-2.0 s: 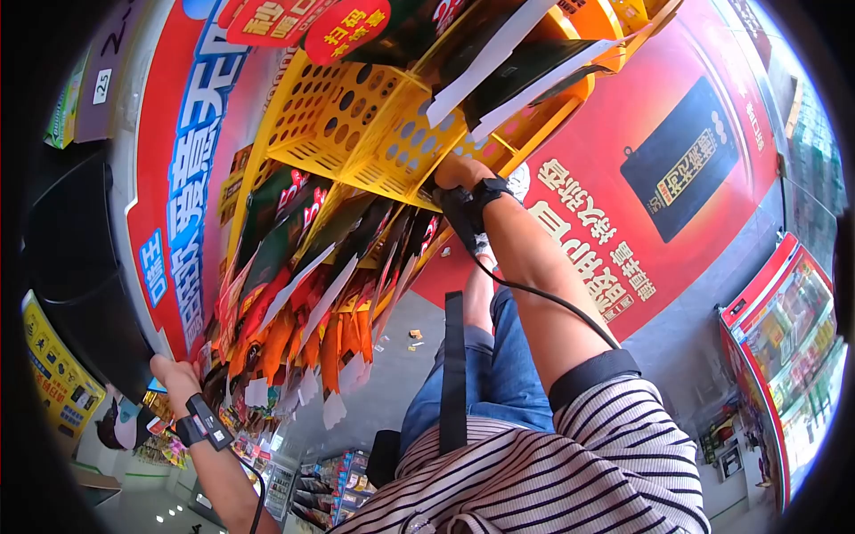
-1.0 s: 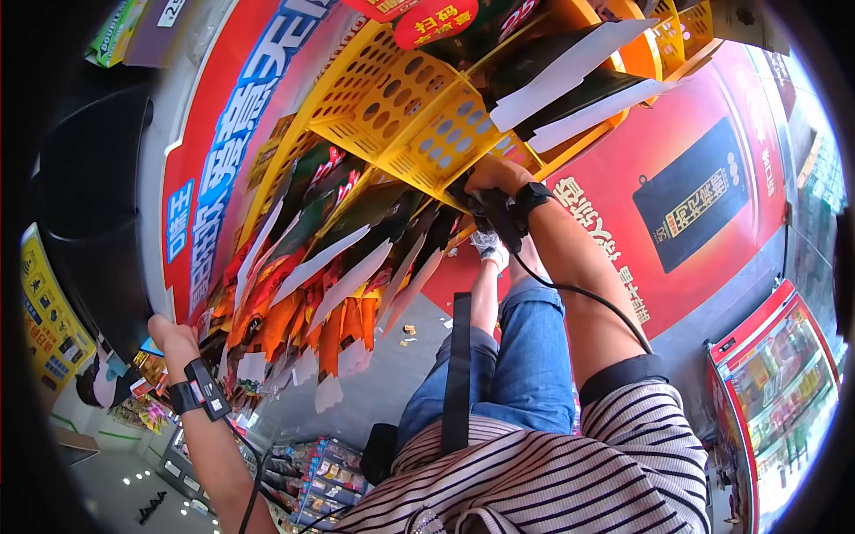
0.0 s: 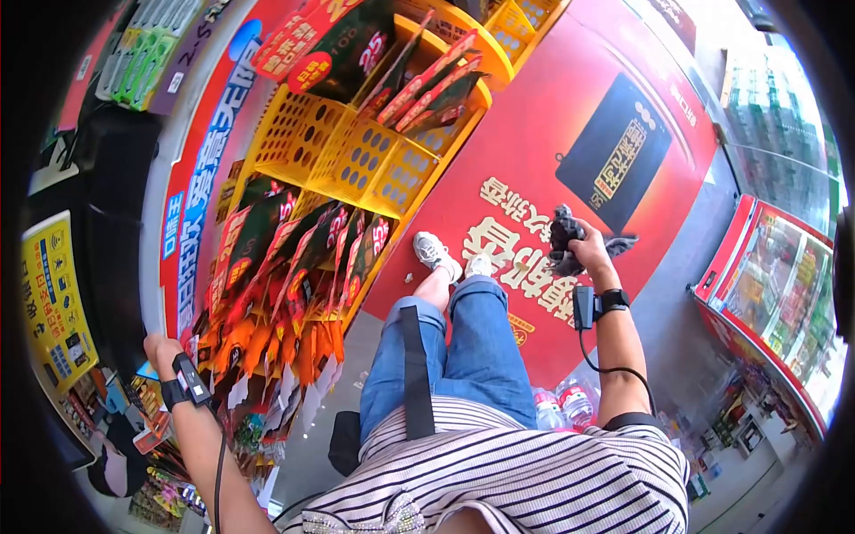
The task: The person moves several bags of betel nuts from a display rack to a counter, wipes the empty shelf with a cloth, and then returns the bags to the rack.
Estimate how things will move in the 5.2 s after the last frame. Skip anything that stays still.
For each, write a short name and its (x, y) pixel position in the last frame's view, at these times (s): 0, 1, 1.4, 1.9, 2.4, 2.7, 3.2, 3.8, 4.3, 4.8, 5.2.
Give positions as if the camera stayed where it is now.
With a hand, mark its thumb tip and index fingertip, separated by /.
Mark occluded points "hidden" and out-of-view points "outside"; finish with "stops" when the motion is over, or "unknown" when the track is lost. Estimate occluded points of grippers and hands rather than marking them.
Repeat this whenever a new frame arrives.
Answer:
dark gray checked cloth: (569, 244) (579, 285) (617, 290) (589, 322) (615, 287) (592, 313) (611, 319) (605, 317) (638, 300) (609, 293) (567, 303)
left hand: (164, 341)/(162, 348) (172, 343)/(174, 350) (168, 343)/(170, 348) (160, 321)/(161, 329) (159, 327)/(162, 327) (160, 332)/(162, 333) (264, 356)/(264, 344) (545, 290)/(541, 290) (566, 290)/(564, 284) (538, 292)/(533, 288) (514, 288)/(505, 252)
right hand: (570, 245)/(567, 219) (618, 289)/(610, 283) (634, 311)/(634, 303) (624, 307)/(611, 302) (630, 305)/(622, 295) (630, 299)/(622, 290) (644, 326)/(630, 315) (667, 344)/(657, 330) (689, 322)/(679, 312) (649, 304)/(645, 298) (622, 319)/(626, 294)

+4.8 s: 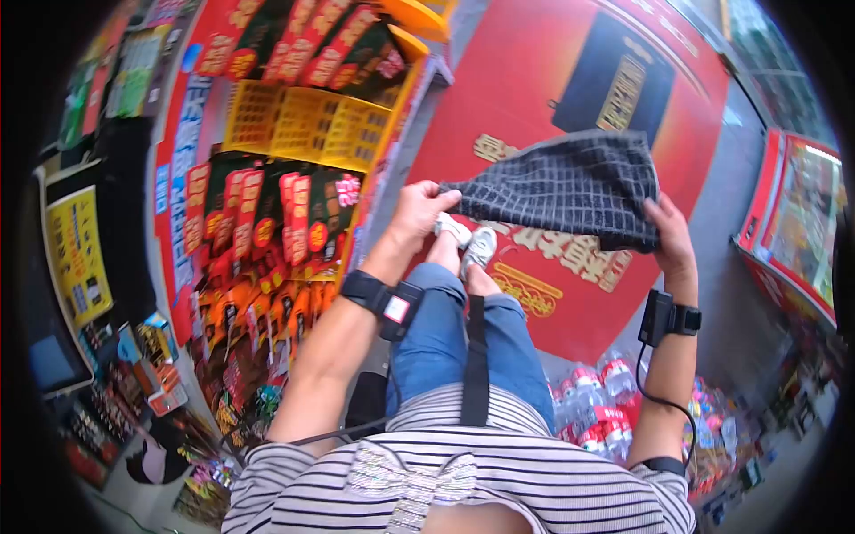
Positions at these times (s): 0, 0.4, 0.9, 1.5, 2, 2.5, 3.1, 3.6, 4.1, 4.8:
dark gray checked cloth: (568, 191) (515, 210) (510, 209) (460, 199) (414, 227) (385, 205) (386, 190) (355, 140) (356, 157) (370, 162)
left hand: (461, 193)/(460, 192) (444, 198)/(433, 166) (434, 202)/(425, 198) (474, 239)/(477, 244) (398, 223)/(408, 199) (293, 236)/(303, 235) (164, 302)/(182, 300) (161, 292)/(170, 283) (168, 301)/(176, 297) (165, 293)/(171, 284)
right hand: (638, 207)/(635, 203) (599, 226)/(600, 196) (598, 210)/(602, 210) (484, 197)/(485, 188) (469, 182)/(473, 166) (411, 173)/(385, 180) (395, 164)/(379, 174) (356, 138)/(363, 123) (354, 134)/(365, 123) (367, 142)/(370, 136)

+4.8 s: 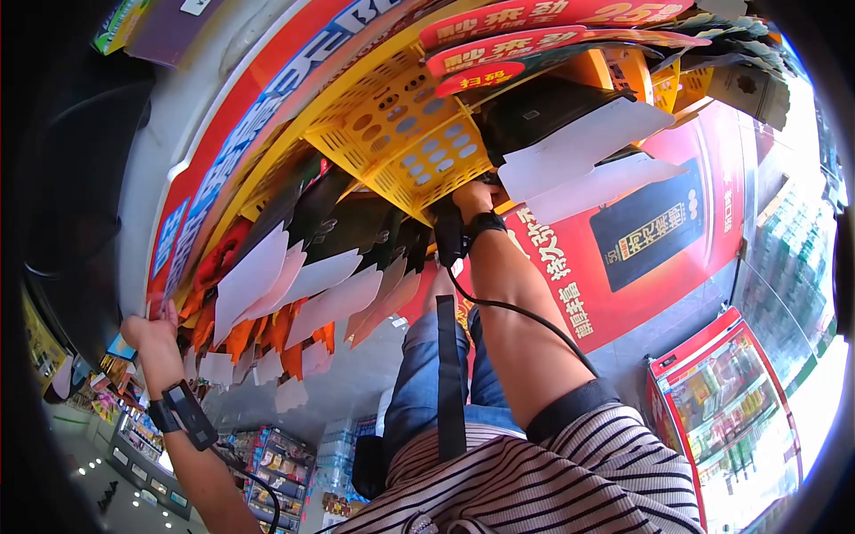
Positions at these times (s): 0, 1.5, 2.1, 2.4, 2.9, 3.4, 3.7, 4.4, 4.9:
dark gray checked cloth: (448, 210) (458, 208) (439, 213) (471, 237) (460, 193) (469, 199) (464, 233) (493, 237) (537, 244)
left hand: (135, 312)/(141, 291) (132, 312)/(141, 296) (136, 303)/(144, 318) (128, 298)/(136, 305) (135, 299)/(141, 313) (120, 307)/(127, 300) (119, 292)/(132, 293) (121, 299)/(130, 304) (132, 307)/(141, 296)
right hand: (458, 187)/(461, 175) (470, 177)/(477, 168) (444, 207)/(440, 205) (481, 218)/(470, 209) (474, 177)/(464, 169) (483, 177)/(475, 171) (474, 210)/(465, 201) (499, 227)/(489, 217) (535, 243)/(531, 220)

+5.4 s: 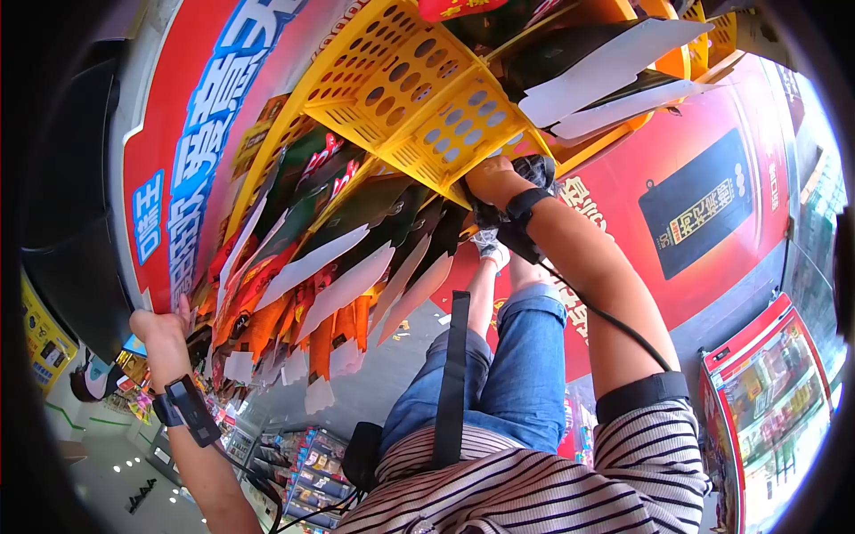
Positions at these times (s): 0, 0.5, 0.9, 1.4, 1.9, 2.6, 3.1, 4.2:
dark gray checked cloth: (526, 179) (545, 168) (536, 175) (485, 195) (525, 191) (488, 207) (635, 240) (573, 241)
right hand: (472, 179)/(465, 168) (497, 165)/(490, 149) (482, 186)/(476, 173) (480, 175)/(471, 167) (467, 196)/(466, 187) (468, 184)/(454, 180) (635, 231)/(625, 206) (582, 222)/(571, 217)

